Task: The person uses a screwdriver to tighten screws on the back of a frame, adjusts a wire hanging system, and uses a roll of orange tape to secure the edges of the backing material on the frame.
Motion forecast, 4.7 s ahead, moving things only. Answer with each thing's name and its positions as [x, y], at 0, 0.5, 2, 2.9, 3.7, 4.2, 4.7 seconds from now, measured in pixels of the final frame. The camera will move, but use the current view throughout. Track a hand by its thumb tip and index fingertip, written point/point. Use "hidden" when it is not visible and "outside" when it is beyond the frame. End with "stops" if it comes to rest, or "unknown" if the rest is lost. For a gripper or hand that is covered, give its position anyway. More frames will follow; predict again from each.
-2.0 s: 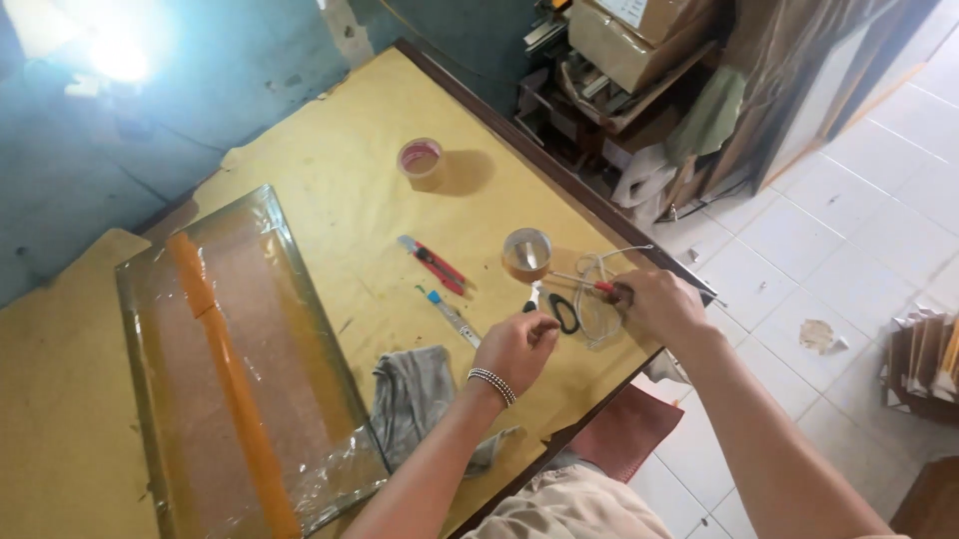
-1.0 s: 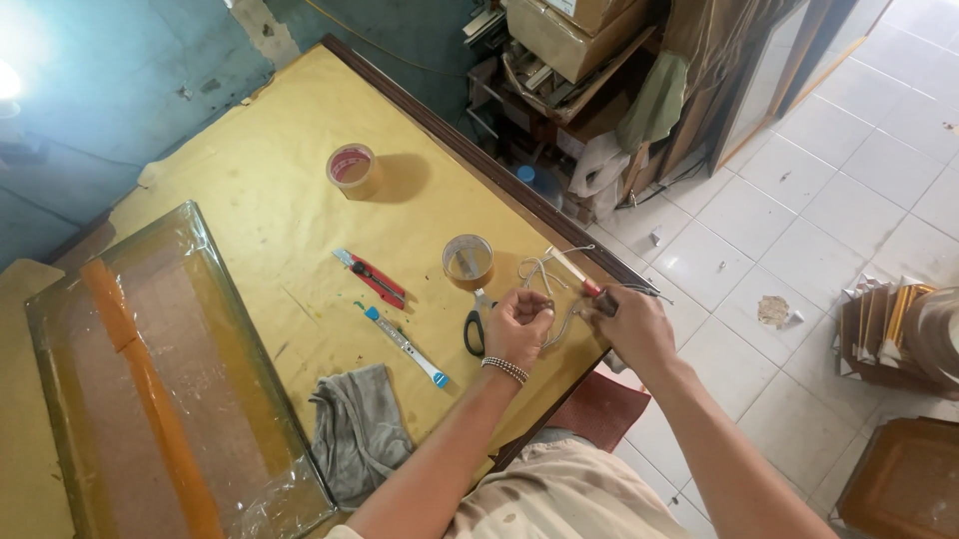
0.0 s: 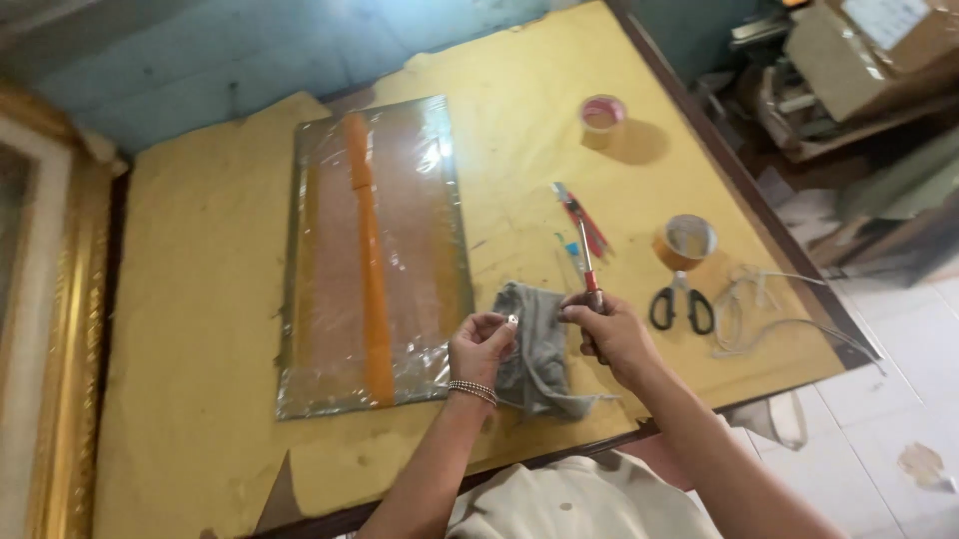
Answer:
red-handled screwdriver: [590, 281] [430, 314] [411, 323] [479, 294] [460, 286] [447, 287] [443, 280]
small metal hanger ring: [512, 319] [405, 350] [391, 331] [456, 294] [452, 297] stops
left hand: [516, 326]/[503, 320] [411, 359]/[395, 351] [398, 332]/[380, 333] [453, 297]/[454, 291] stops
right hand: [564, 308]/[567, 301] [414, 354]/[415, 342] [413, 360]/[420, 322] [502, 297]/[497, 277] [479, 294]/[470, 273] [469, 288]/[455, 283] [459, 273]/[441, 267]

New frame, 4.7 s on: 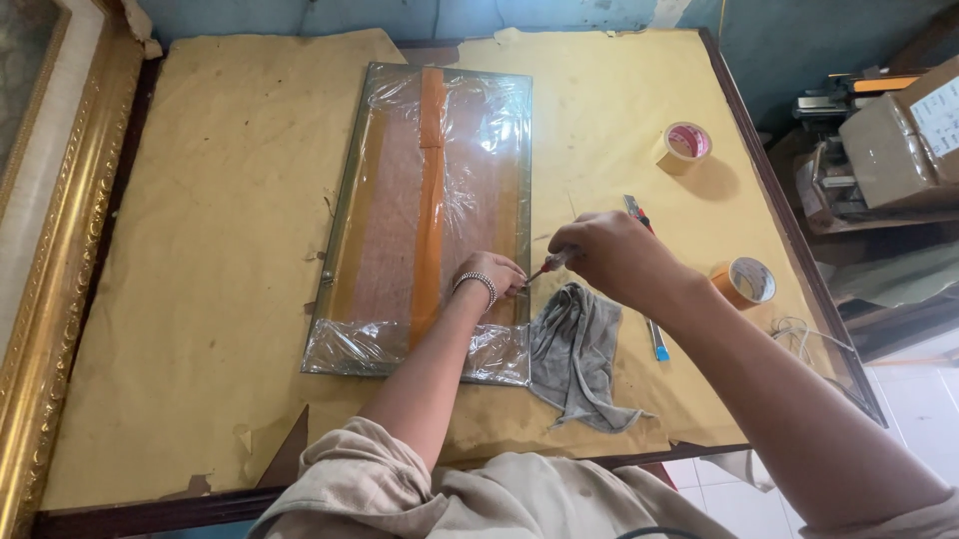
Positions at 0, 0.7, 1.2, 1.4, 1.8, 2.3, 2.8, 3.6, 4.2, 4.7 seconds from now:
right hand: [569, 261]/[551, 250] [557, 259]/[575, 253] [530, 248]/[565, 246] [549, 256]/[540, 254] [571, 248]/[551, 228] [576, 251]/[552, 235] [547, 256]/[563, 239] [553, 231]/[565, 255] [556, 238]/[573, 253] [562, 236]/[580, 243]

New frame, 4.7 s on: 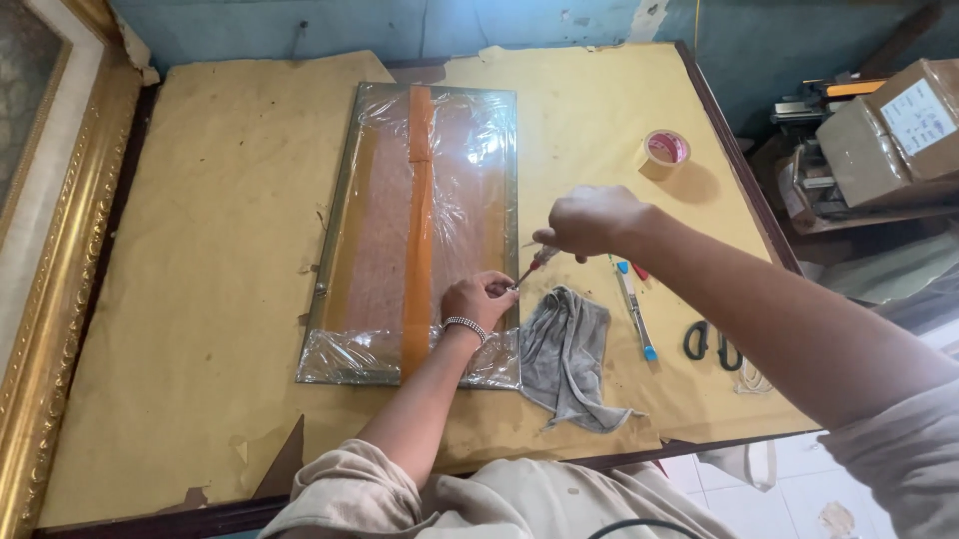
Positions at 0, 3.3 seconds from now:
right hand: [540, 240]/[559, 246] [506, 231]/[510, 232]

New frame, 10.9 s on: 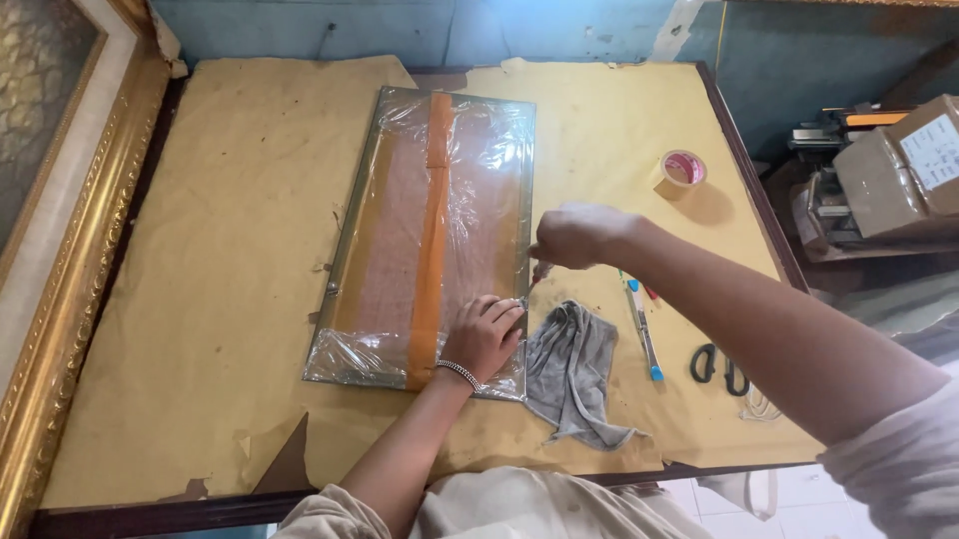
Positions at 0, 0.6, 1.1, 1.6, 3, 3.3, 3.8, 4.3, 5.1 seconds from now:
right hand: [537, 259]/[537, 266] [536, 250]/[558, 258] [557, 256]/[542, 248] [558, 262]/[552, 262] [565, 263]/[541, 265] [547, 249]/[547, 252] [540, 254]/[561, 245] [554, 246]/[545, 244] [545, 261]/[546, 267]

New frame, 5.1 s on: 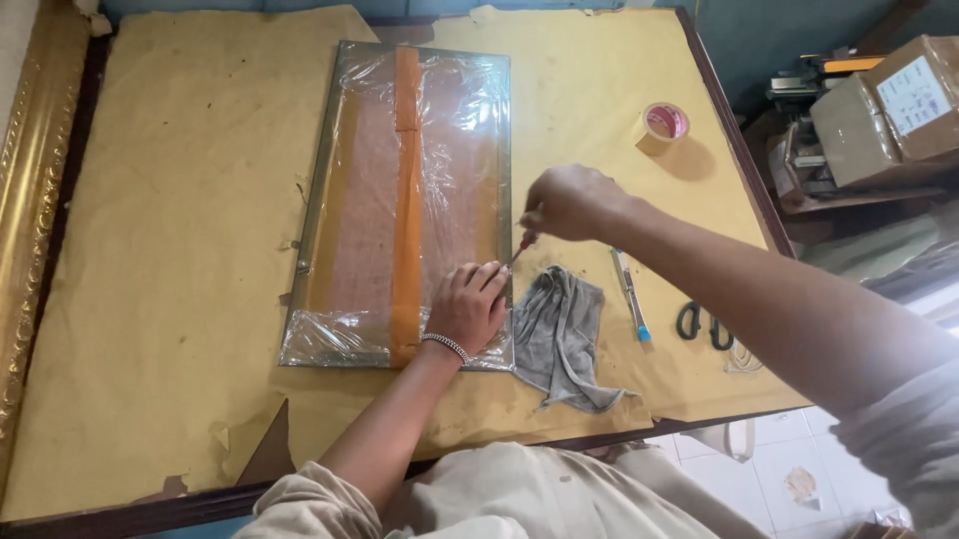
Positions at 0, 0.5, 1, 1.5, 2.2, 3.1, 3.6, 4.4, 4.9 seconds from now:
red-handled screwdriver: [526, 241] [524, 238] [600, 236] [610, 243] [610, 243] [610, 243] [610, 243] hidden hidden
grey cloth rag: [559, 337] [559, 337] [569, 332] [617, 312] [600, 303] stops
white hanging cord: [743, 358] [743, 358] [743, 358] [743, 358] [743, 358] [756, 327] [882, 188] [523, 201] [453, 257]
left hand: [499, 297]/[506, 268] [497, 297]/[502, 273] [557, 335]/[548, 295] [621, 283]/[604, 270] [731, 316]/[736, 303] [717, 330]/[713, 307] [899, 233]/[892, 216] [420, 217]/[414, 215] [318, 234]/[308, 231]
right hand: [524, 220]/[525, 226] [526, 214]/[527, 220] [624, 257]/[612, 240] [691, 318]/[694, 301] [809, 349]/[812, 347] [791, 325]/[794, 325] outside/[940, 200] [640, 182]/[635, 188] [560, 209]/[558, 208]

